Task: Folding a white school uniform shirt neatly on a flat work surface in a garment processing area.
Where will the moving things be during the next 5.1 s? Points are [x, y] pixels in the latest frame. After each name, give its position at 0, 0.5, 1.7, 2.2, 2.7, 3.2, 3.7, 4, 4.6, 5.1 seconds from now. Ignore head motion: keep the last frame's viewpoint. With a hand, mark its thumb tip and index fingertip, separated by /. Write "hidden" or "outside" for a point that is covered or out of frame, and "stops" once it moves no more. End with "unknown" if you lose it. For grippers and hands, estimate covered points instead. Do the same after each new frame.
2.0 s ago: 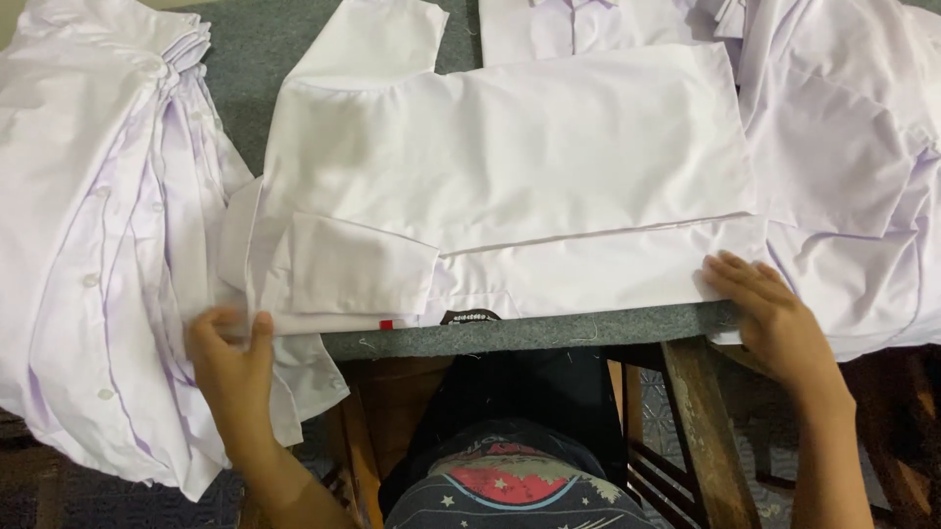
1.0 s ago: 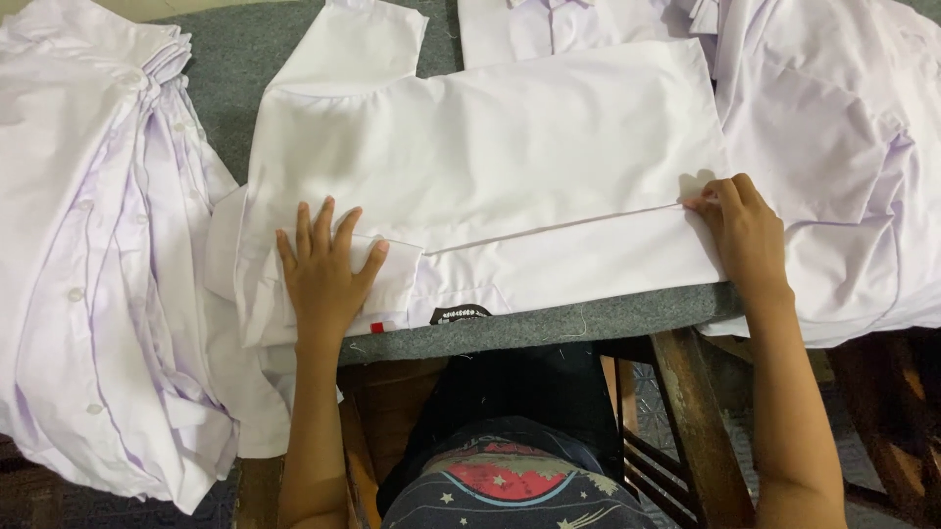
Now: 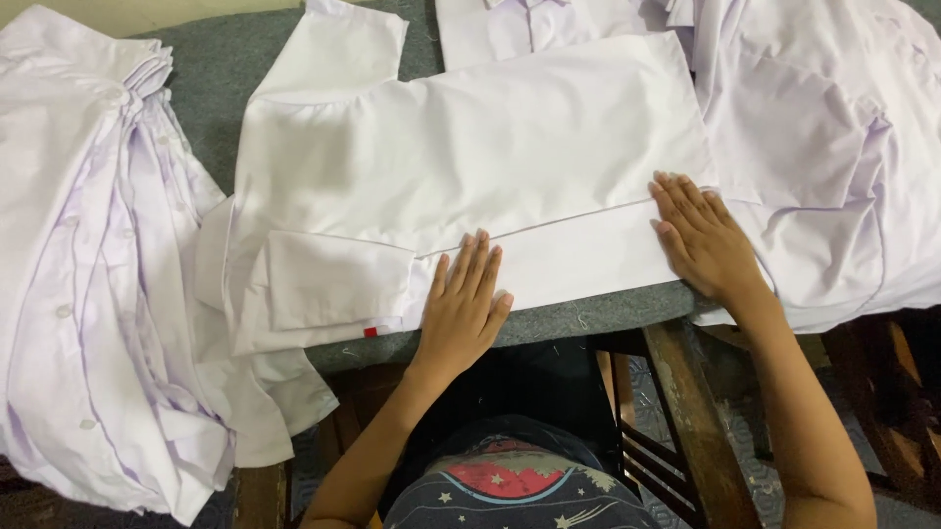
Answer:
white school uniform shirt: [473, 195] [473, 195] [486, 194] [477, 198] [477, 224] stops
left hand: [513, 297]/[501, 247] [372, 274]/[358, 235] [261, 80]/[257, 92] [230, 123]/[227, 120] [255, 186]/[262, 191] [408, 178]/[428, 149] [449, 136]/[433, 144] [450, 144]/[436, 137] [499, 179]/[490, 175] [503, 183]/[497, 178]
right hand: [659, 229]/[653, 188] [578, 252]/[571, 208] [678, 26]/[668, 36] [698, 62]/[699, 70] [698, 164]/[682, 154] [617, 144]/[601, 136] [635, 102]/[665, 110] [636, 123]/[672, 109] [580, 191]/[566, 156] [622, 181]/[606, 145]

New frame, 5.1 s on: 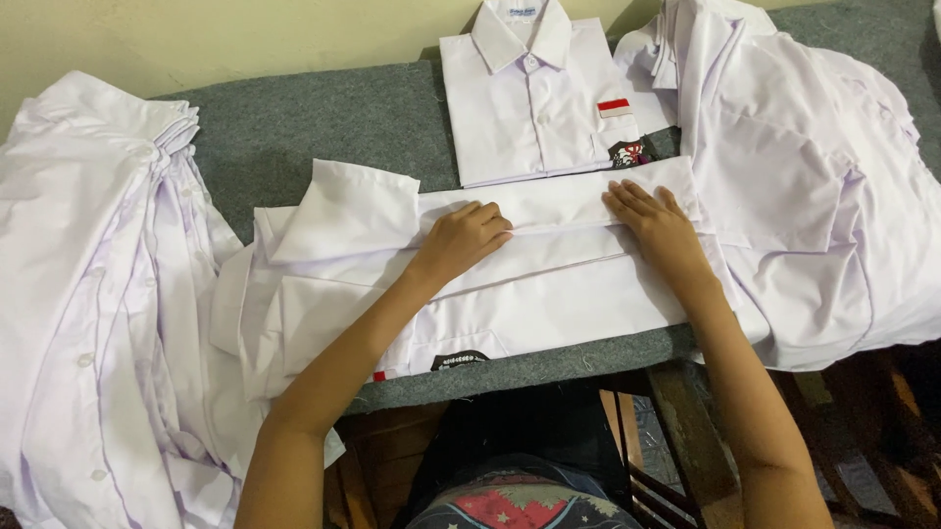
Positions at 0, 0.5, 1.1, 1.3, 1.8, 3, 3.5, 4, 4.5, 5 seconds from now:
left hand: [508, 234]/[502, 229] [493, 231]/[472, 178] [433, 198]/[439, 170] [341, 185]/[306, 164] [283, 243]/[326, 242] [250, 200]/[246, 221] [368, 232]/[343, 195] [371, 231]/[343, 194] [380, 234]/[357, 193] [400, 273]/[394, 223]
right hand: [619, 231]/[602, 199] [533, 236]/[525, 204] [640, 204]/[642, 169] [629, 204]/[632, 178] [631, 206]/[632, 183] [397, 266]/[383, 238] [426, 241]/[416, 208] [613, 209]/[613, 180] [620, 208]/[627, 173] [443, 304]/[405, 294]

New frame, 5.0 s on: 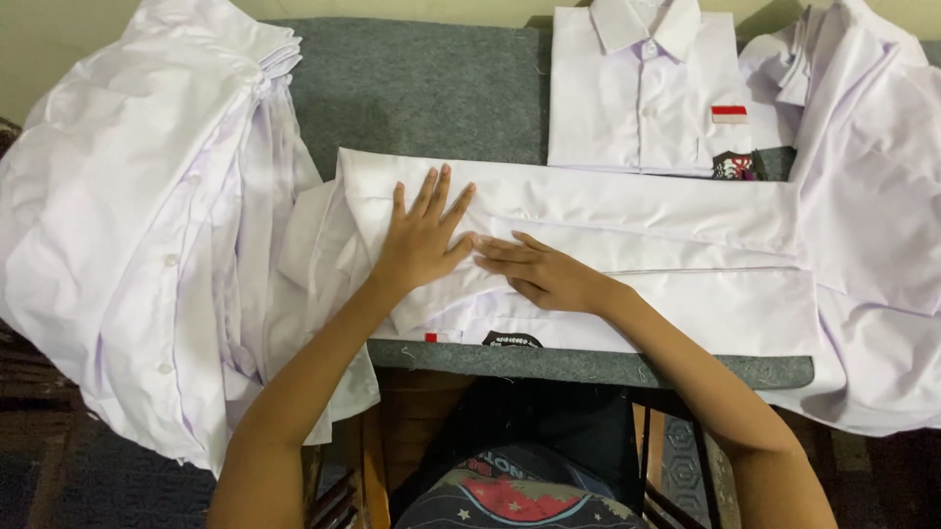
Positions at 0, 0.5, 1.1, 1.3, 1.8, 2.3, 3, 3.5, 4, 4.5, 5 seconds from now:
left hand: [469, 239]/[475, 187] [384, 187]/[433, 189] [382, 173]/[377, 184] [377, 177]/[373, 186] [398, 198]/[394, 178] [424, 210]/[412, 170] [429, 212]/[412, 170] [438, 217]/[424, 176] [490, 262]/[487, 220] [417, 193]/[378, 160] [426, 199]/[387, 157]
right hand: [510, 279]/[474, 261] [497, 218]/[495, 216] [473, 192]/[487, 175] [478, 186]/[489, 172] [471, 187]/[473, 164] [442, 213]/[442, 179] [627, 218]/[632, 183] [717, 222]/[734, 186] [542, 294]/[541, 252] [611, 301]/[614, 256] [689, 291]/[700, 247]

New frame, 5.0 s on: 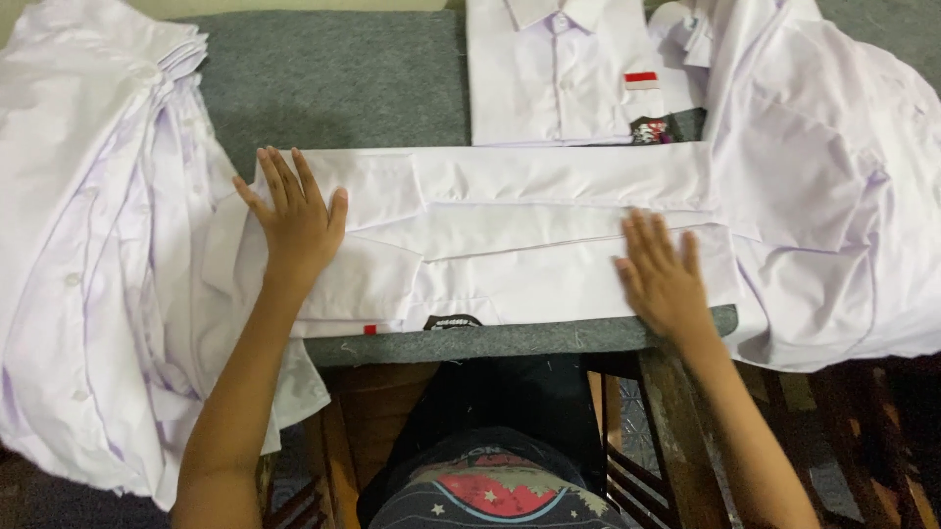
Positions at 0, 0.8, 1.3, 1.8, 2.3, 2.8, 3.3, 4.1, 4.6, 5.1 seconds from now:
white school uniform shirt: [482, 237] [469, 242] [486, 238] [450, 228] [435, 241] [429, 243] [425, 243] [425, 243] [433, 242] [432, 245]
left hand: [351, 196]/[304, 156] [672, 173]/[685, 146] [697, 152]/[704, 139] [590, 142]/[608, 146] [571, 164]/[572, 167] [593, 170]/[603, 149] [612, 212]/[629, 176] [605, 202]/[616, 169] [605, 224]/[596, 224] [598, 226]/[586, 231]
right hand: [613, 260]/[620, 217] [711, 306]/[748, 306] [709, 298]/[737, 296] [610, 297]/[614, 279] [599, 308]/[583, 283] [593, 311]/[576, 281] [571, 317]/[564, 278] [580, 256]/[606, 216] [630, 215]/[628, 216] [620, 223]/[620, 217]

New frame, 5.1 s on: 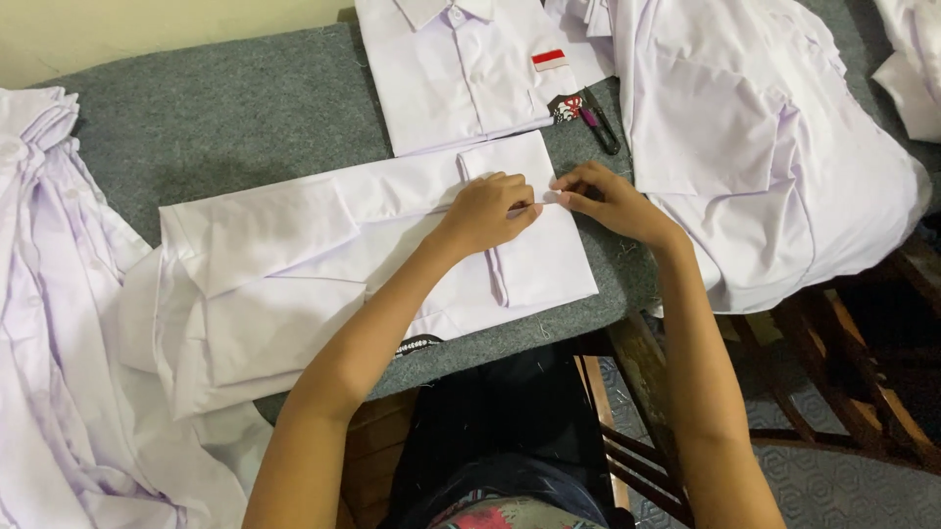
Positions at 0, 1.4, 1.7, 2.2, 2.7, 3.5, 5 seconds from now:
white school uniform shirt: [368, 264] [358, 266] [358, 266] [358, 266] [358, 266] [358, 266] [479, 249]
left hand: [535, 208]/[525, 215] [515, 196]/[514, 154] [517, 198]/[516, 156] [517, 198]/[515, 156] [516, 199]/[516, 154] [518, 194]/[517, 156] [630, 134]/[631, 99]
right hand: [555, 200]/[555, 194] [499, 250]/[513, 207] [494, 286]/[502, 237] [498, 320]/[501, 291] [523, 262]/[519, 255] [564, 177]/[566, 164] [590, 156]/[591, 110]

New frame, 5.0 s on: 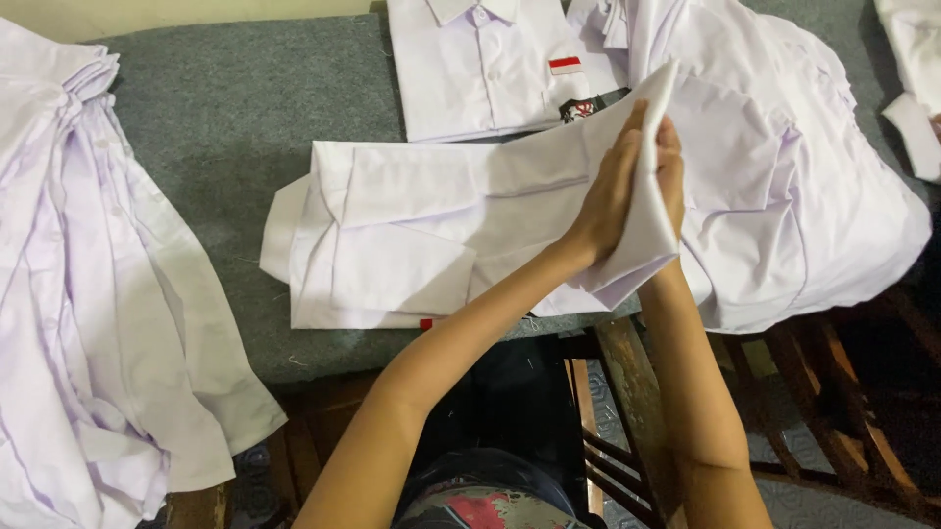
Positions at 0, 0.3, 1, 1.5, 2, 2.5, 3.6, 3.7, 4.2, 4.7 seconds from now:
white school uniform shirt: [478, 228] [418, 218] [399, 223] [402, 223] [401, 232] [399, 232] [422, 229] [442, 230] [467, 237] [467, 239]
left hand: [634, 133]/[639, 103] [505, 150]/[481, 130] [391, 192]/[413, 167] [333, 215]/[370, 185] [284, 278]/[309, 253] [265, 293]/[275, 286] [270, 219]/[280, 224] [299, 186]/[305, 191] [364, 157]/[344, 155] [383, 305]/[373, 308]
right hand: [592, 148]/[599, 107] [434, 164]/[450, 101] [303, 209]/[313, 173] [304, 210]/[317, 183] [306, 234]/[314, 198] [301, 240]/[306, 202] [422, 135]/[441, 140] [467, 140]/[481, 146] [524, 184]/[554, 173] [394, 178]/[381, 159]

